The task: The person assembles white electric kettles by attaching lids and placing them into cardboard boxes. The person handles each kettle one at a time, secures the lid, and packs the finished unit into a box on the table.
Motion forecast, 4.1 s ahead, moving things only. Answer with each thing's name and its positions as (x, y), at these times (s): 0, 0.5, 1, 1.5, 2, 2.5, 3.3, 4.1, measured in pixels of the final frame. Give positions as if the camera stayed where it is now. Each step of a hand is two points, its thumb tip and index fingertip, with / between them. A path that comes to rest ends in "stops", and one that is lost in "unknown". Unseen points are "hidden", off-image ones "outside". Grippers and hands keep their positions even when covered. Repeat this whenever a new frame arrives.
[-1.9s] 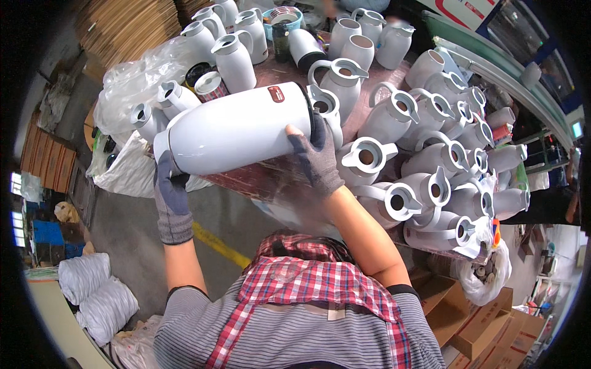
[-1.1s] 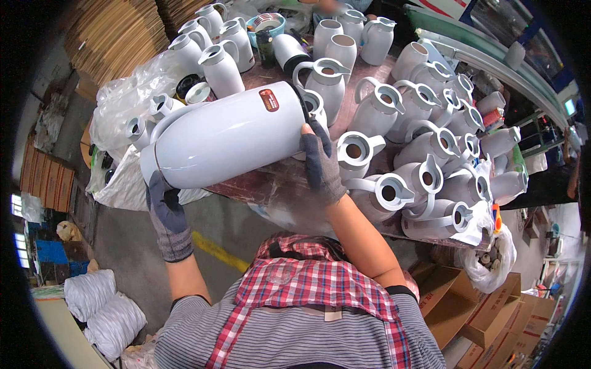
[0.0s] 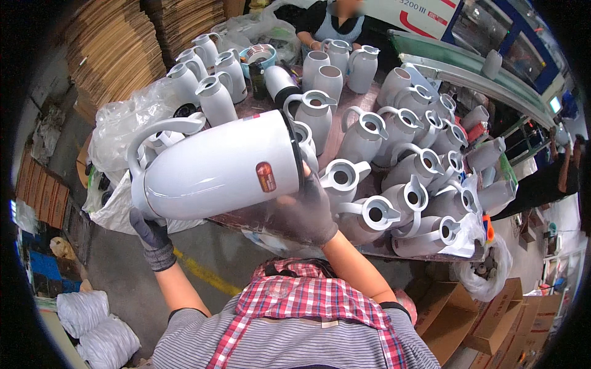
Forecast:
white kettle with lid: (220, 166) (222, 166) (221, 168) (225, 136) (235, 123) stops
left hand: (132, 209)/(142, 187) (159, 200)/(154, 184) (150, 204)/(146, 182) (213, 138)/(204, 123) (237, 116)/(235, 97) (257, 112)/(247, 92) (329, 121)/(345, 130) (296, 147)/(304, 149)
right hand: (276, 200)/(295, 158) (283, 202)/(290, 170) (288, 191)/(290, 181) (276, 236)/(273, 231) (328, 245)/(325, 240) (341, 257)/(341, 250) (350, 249)/(356, 245) (383, 267)/(396, 272)

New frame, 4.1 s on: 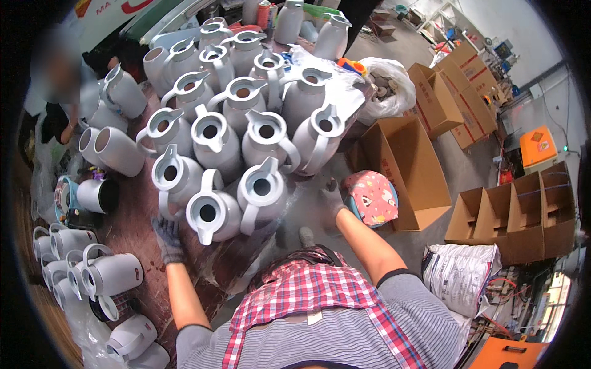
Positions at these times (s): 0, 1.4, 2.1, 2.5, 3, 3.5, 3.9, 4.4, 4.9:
white kettle: (319, 140) (319, 140) (319, 140) (319, 140) (319, 140) (319, 140) (319, 140) (318, 136) (315, 129)
grey kettle lid: hidden hidden hidden hidden hidden (373, 86) (374, 64) (308, 113) (363, 104)
left hand: (158, 218)/(163, 210) (256, 250)/(255, 251) (328, 177)/(323, 178) (320, 194)/(314, 200) (323, 190)/(314, 201) (356, 163)/(349, 163) (345, 160)/(338, 155) (291, 179)/(282, 175) (285, 165)/(282, 154)
right hand: (318, 188)/(330, 177) (367, 198)/(366, 200) (371, 141)/(372, 142) (373, 105)/(378, 96) (354, 88)/(362, 84) (372, 89)/(375, 82) (378, 73)/(367, 57) (319, 125)/(294, 110) (367, 117)/(359, 99)

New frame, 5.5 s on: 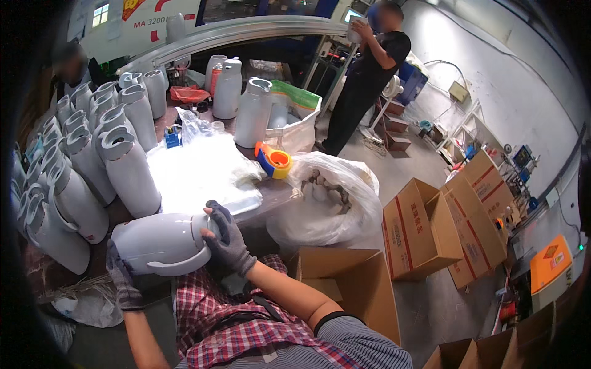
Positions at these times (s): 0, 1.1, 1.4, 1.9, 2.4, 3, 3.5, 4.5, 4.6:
white kettle: (164, 243) (170, 231) (171, 247) (182, 277) (174, 213) (183, 244) (211, 247) (195, 282) (195, 279)
grey kettle lid: (211, 231) (240, 213) (219, 233) (192, 251) (260, 198) (274, 180) (264, 178) (186, 235) (184, 232)
left hand: (111, 244)/(117, 239) (118, 248)/(110, 233) (124, 258)/(118, 247) (150, 265)/(165, 263) (113, 235)/(105, 219) (132, 265)/(111, 227) (137, 273)/(143, 214) (179, 245)/(192, 234) (175, 238)/(190, 230)
right hand: (202, 231)/(208, 206) (238, 189)/(226, 181) (213, 247)/(205, 211) (210, 274)/(185, 233) (257, 201)/(252, 178) (275, 165)/(256, 159) (265, 182)/(253, 171) (204, 230)/(200, 211) (215, 217)/(214, 196)

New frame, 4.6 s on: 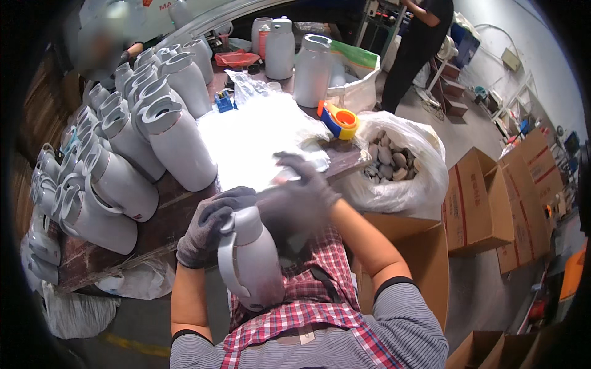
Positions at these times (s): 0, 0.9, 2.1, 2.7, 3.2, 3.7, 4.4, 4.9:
white kettle: (252, 256) (258, 249) (271, 253) (275, 255) (289, 248) (298, 246) (437, 242) (372, 252)
grey kettle lid: (240, 205) (245, 197) (254, 204) (267, 207) (292, 204) (305, 205) (454, 254) hidden
clear plastic bag: (262, 137) (243, 176) (245, 190) (265, 206) (290, 237) (300, 236) (442, 244) (374, 249)
left hand: (230, 215)/(247, 203) (222, 179)/(220, 175) (234, 250)/(235, 245) (244, 242)/(240, 239) (273, 314)/(279, 304) (272, 316)/(279, 308) (316, 263)/(322, 253) (301, 244)/(302, 231)
right hand: (275, 185)/(274, 162) (277, 178)/(272, 175) (289, 218)/(289, 216) (298, 203)/(293, 194) (329, 226)/(325, 220) (324, 217)/(318, 207) (444, 275)/(448, 271) (369, 271)/(371, 270)

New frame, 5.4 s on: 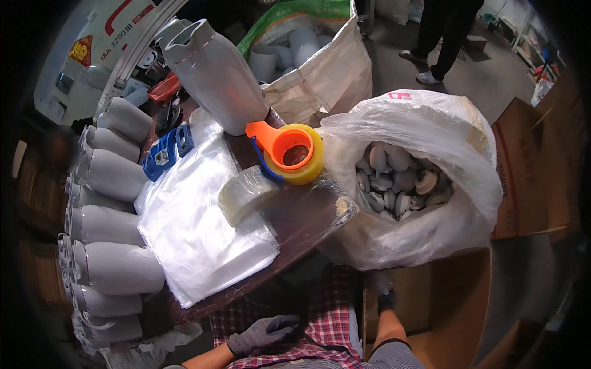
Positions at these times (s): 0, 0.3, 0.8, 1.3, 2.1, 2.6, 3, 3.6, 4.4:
white kettle: (380, 284) (380, 278) (383, 299) (383, 299) (383, 299) (383, 299) hidden hidden hidden
white kettle: (117, 268) (117, 268) (117, 268) (117, 268) (117, 268) (117, 268) (117, 268) (117, 277) (138, 312)
grey kettle lid: hidden hidden hidden hidden hidden hidden hidden (414, 164) (102, 296)
clear plastic bag: (380, 282) (380, 276) (383, 296) (383, 296) (383, 296) (383, 296) hidden hidden hidden
left hand: (290, 332)/(296, 318) (280, 335)/(284, 318) (232, 354)/(230, 339) (219, 350)/(218, 336) (115, 310)/(100, 301) (77, 247)/(73, 232) (82, 261)/(77, 250) (87, 272)/(77, 260) (108, 316)/(95, 306)
right hand: (385, 291)/(388, 289) (384, 285)/(393, 276) (389, 299)/(391, 297) (361, 162)/(366, 122) (276, 142)/(279, 114) (391, 207)/(399, 188) (382, 160)/(393, 137) (409, 168)/(419, 151) (121, 335)/(78, 287)

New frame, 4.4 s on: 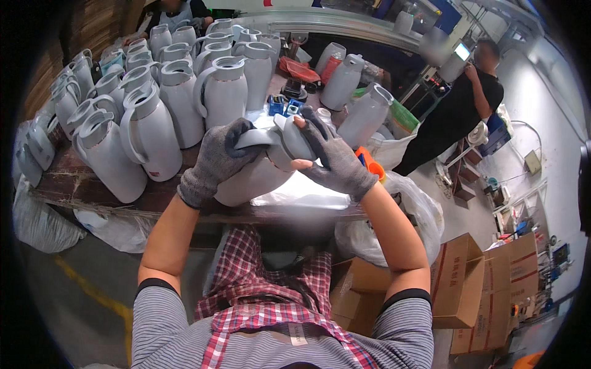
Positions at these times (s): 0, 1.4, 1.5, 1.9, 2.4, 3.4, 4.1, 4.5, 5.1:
white kettle: (257, 172) (261, 174) (253, 178) (280, 175) (242, 250) (263, 252) (263, 252) (265, 256) (258, 260)
grey kettle lid: (295, 138) (298, 151) (290, 154) (309, 155) (238, 189) (268, 202) (268, 202) (272, 206) (255, 209)
clear plastic bag: hidden hidden hidden hidden (289, 164) (282, 157) (275, 157) (259, 173) (255, 184)
left hand: (262, 149)/(252, 132) (263, 157)/(255, 143) (261, 161)/(255, 146) (274, 171)/(267, 154) (207, 212)/(204, 184) (278, 170)/(268, 164) (263, 169)/(260, 164) (241, 222)/(238, 223) (238, 215)/(242, 209)
right hand: (291, 169)/(301, 116) (319, 200)/(297, 174) (313, 200)/(293, 178) (298, 177)/(309, 142) (309, 137)/(310, 135) (281, 142)/(275, 145) (290, 150)/(284, 156) (289, 220)/(293, 220) (280, 229)/(283, 222)

